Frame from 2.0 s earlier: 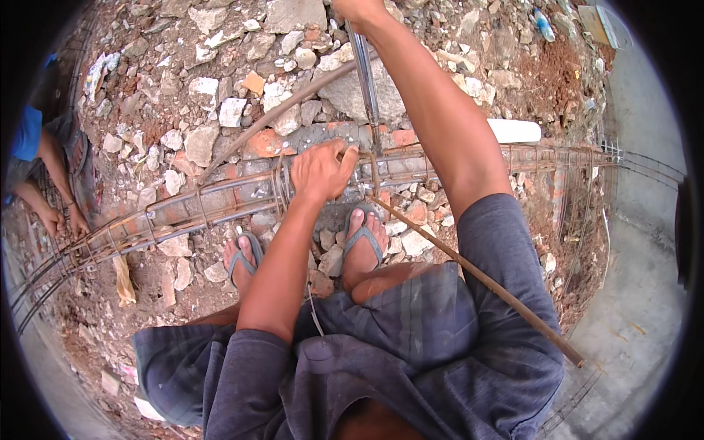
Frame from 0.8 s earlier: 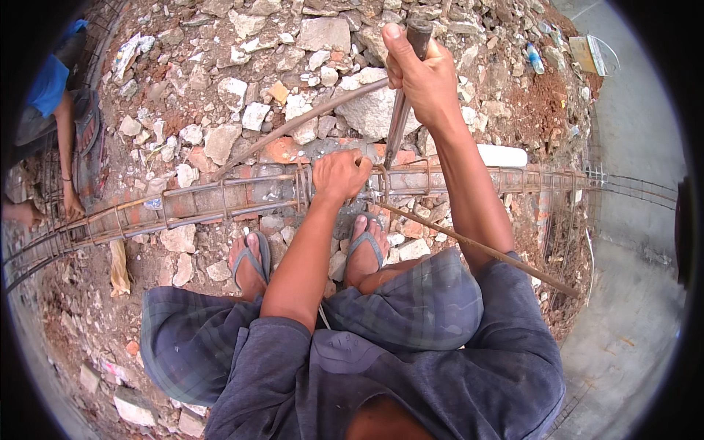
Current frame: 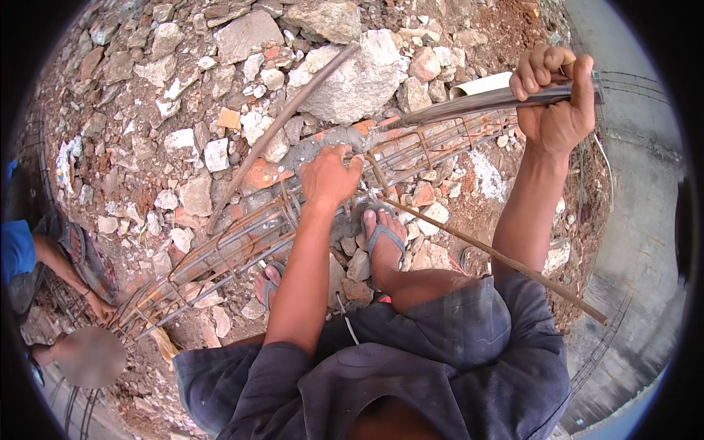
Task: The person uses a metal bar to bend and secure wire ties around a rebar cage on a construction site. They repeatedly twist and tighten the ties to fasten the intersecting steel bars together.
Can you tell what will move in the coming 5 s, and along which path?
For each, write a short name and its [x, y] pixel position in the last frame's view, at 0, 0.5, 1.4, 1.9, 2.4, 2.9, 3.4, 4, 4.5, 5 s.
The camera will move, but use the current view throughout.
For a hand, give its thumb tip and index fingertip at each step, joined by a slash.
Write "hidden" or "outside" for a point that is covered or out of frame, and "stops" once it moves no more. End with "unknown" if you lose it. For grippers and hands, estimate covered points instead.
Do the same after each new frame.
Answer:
chrome-handled rebar bending tool: [484, 102] [547, 285] [431, 224] [450, 268] [450, 268] [450, 268] [450, 268] [450, 268] [447, 252] [550, 430]
thin rusty rebar rod: [489, 251] [517, 261] [391, 130] [498, 225] [403, 137] [462, 194] [489, 220] [437, 190] [447, 180] [426, 169]
left hand: [357, 157]/[345, 152] [369, 151]/[360, 148] [369, 202]/[349, 151] [333, 158]/[332, 142] [373, 196]/[350, 152] [374, 191]/[347, 144] [390, 196]/[352, 149] [489, 234]/[475, 204] [495, 222]/[470, 212] [477, 218]/[457, 215]
right hand: [588, 68]/[553, 68] [619, 300]/[598, 288] [426, 217]/[436, 215] [602, 343]/[613, 233] [537, 15]/[427, 79] [601, 197]/[547, 185] [599, 203]/[559, 214] [440, 184]/[451, 183] [427, 208]/[436, 202] [567, 367]/[571, 359]

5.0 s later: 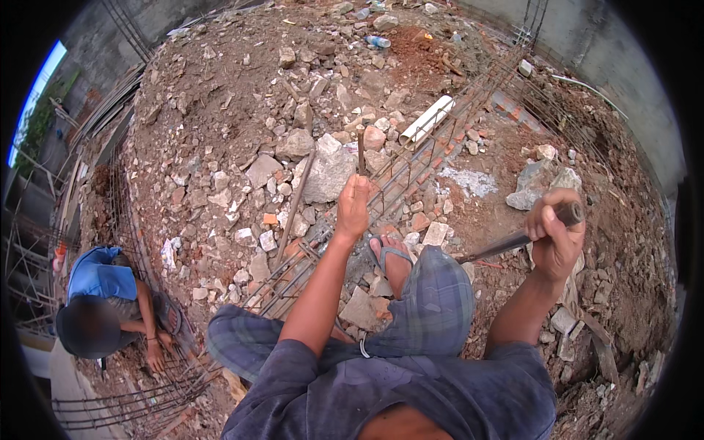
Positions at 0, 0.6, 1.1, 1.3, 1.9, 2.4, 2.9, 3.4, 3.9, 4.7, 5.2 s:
chrome-handled rebar bending tool: [512, 242] [491, 230] [473, 221] [472, 224] [474, 211] [454, 179] [463, 158] [444, 162] [448, 158] [419, 176] [448, 174]
thick rusty bending bar: [294, 207] [294, 207] [294, 207] [294, 207] [294, 207] [294, 207] [293, 209] [287, 189] [290, 218] [354, 220] [390, 230]
thin rusty rebar rod: [362, 187] [363, 175] [370, 174] [368, 170] [360, 171] [364, 160] [288, 167] [303, 158] [319, 171] [309, 186] [309, 186]
left hand: [360, 178]/[368, 191] [361, 172]/[369, 184] [365, 174]/[372, 182] [357, 168]/[372, 178] [319, 130]/[372, 141] [317, 121]/[364, 124] [294, 219]/[280, 218] [291, 209]/[287, 213] [282, 233]/[260, 217] [381, 273]/[374, 248] [424, 263]/[421, 261]
right hand: [551, 207]/[547, 198] [602, 409]/[598, 365] [553, 429]/[562, 382] [547, 410]/[551, 377] [605, 351]/[584, 321] [602, 376]/[574, 334] [635, 311]/[611, 276] [640, 297]/[598, 250] [648, 243]/[600, 199] [648, 260]/[577, 182] [621, 348]/[575, 256]

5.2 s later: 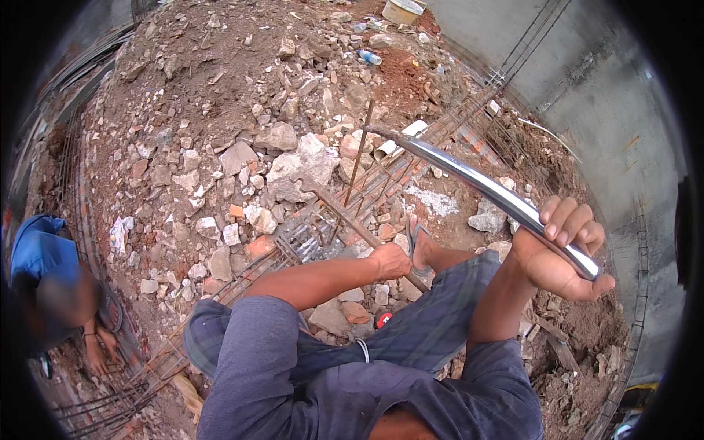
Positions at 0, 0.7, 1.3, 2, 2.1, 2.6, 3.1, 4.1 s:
chrome-handled rebar bending tool: [484, 185] [473, 205] [471, 195] [481, 191] [481, 190] [485, 187] [485, 180] [479, 160]
thick rusty bending bar: [368, 236] [409, 224] [421, 203] [417, 214] [413, 215] [420, 206] [418, 203] [410, 195]
thin rusty rebar rod: [356, 167] [356, 167] [356, 167] [356, 167] [356, 167] [356, 167] [356, 167] [358, 152]
left hand: [398, 271]/[394, 269] [440, 275]/[434, 273] [451, 266]/[449, 265] [452, 272]/[448, 271] [450, 272]/[446, 271] [449, 265]/[445, 265] [449, 266]/[446, 263] [391, 157]/[370, 166]
right hand: [610, 294]/[583, 237] [588, 354]/[566, 293] [595, 340]/[572, 283] [605, 317]/[580, 266] [604, 316]/[580, 265] [607, 304]/[585, 255] [612, 291]/[586, 242] [611, 222]/[594, 218]

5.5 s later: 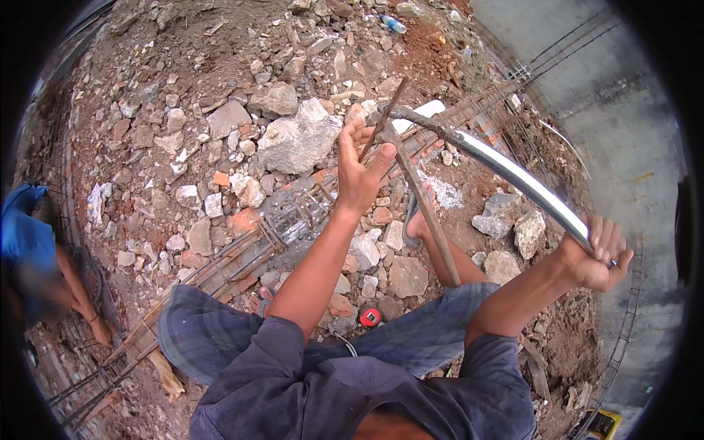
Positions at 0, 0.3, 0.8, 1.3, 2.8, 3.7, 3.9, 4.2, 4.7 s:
chrome-handled rebar bending tool: [515, 176] [511, 159] [511, 96] hidden [514, 212] [484, 224] [471, 225] [465, 227] [474, 230]
thick rusty bending bar: [424, 206] [423, 204] [417, 201] [416, 205] [418, 238] [421, 238] [420, 236] [409, 239] [418, 239]
thin rusty rebar rod: [367, 145] [364, 131] [353, 127] [363, 131] [384, 172] stops
left hand: [395, 149]/[375, 137] [403, 145]/[385, 151] [396, 146]/[377, 159] [391, 142]/[375, 155] [400, 183]/[409, 214] [400, 181]/[410, 216] [397, 178]/[407, 212] stops
right hand: [630, 250]/[612, 261] [634, 222]/[617, 236] unknown

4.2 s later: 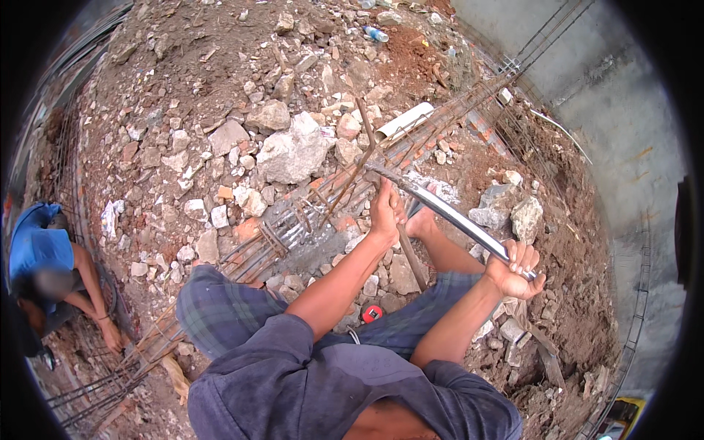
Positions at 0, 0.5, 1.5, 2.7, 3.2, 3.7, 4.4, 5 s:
chrome-handled rebar bending tool: [449, 213] [459, 215] [451, 197] [428, 92] hidden hidden [429, 68] [456, 210]
thick rusty bending bar: [398, 231] [406, 230] [400, 220] [384, 199] [382, 203] [391, 210] [411, 227] [397, 230]
thin rusty rebar rod: [361, 164] [361, 164] [361, 164] [310, 140] [327, 148] [340, 145] [339, 180] [339, 180]
left hand: [381, 177]/[389, 205] [382, 175]/[393, 205] [365, 166]/[381, 196] [362, 160]/[352, 161] [352, 161]/[344, 165] [370, 171]/[355, 171] [394, 164]/[401, 192] [384, 182]/[386, 204]
right hand: [548, 278]/[529, 274] [554, 280]/[536, 275] [584, 280]/[559, 282] [591, 42]/[592, 93] unknown

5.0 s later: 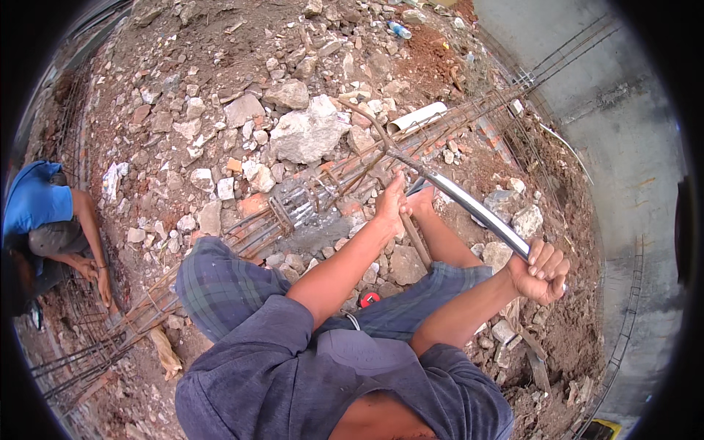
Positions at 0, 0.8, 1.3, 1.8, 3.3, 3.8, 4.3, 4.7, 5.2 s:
chrome-handled rebar bending tool: [471, 205] [442, 221] [443, 204] [431, 214] [455, 198] [456, 136] [414, 79] [395, 62] [458, 111]
thick rusty bending bar: [407, 220] [391, 226] [394, 210] [376, 211] [388, 203] [385, 193] [384, 202] [371, 196] [386, 205]
thin rusty rebar rod: [384, 151] [384, 151] [384, 151] [364, 146] [369, 145] [357, 128] [352, 144] [337, 146] [355, 156]
left hand: [401, 172]/[400, 193] [384, 180]/[376, 199] [381, 165]/[383, 180] [343, 153]/[360, 167] [342, 144]/[374, 154] [351, 142]/[378, 161] [373, 161]/[371, 170] [360, 161]/[364, 165] [392, 189]/[390, 198]
right hand: [565, 279]/[550, 281] [523, 286]/[506, 279] [529, 261]/[509, 259] [523, 281]/[503, 283] [561, 277]/[542, 272] [583, 144]/[570, 161] outside/[493, 2] outside [546, 62]/[542, 89]

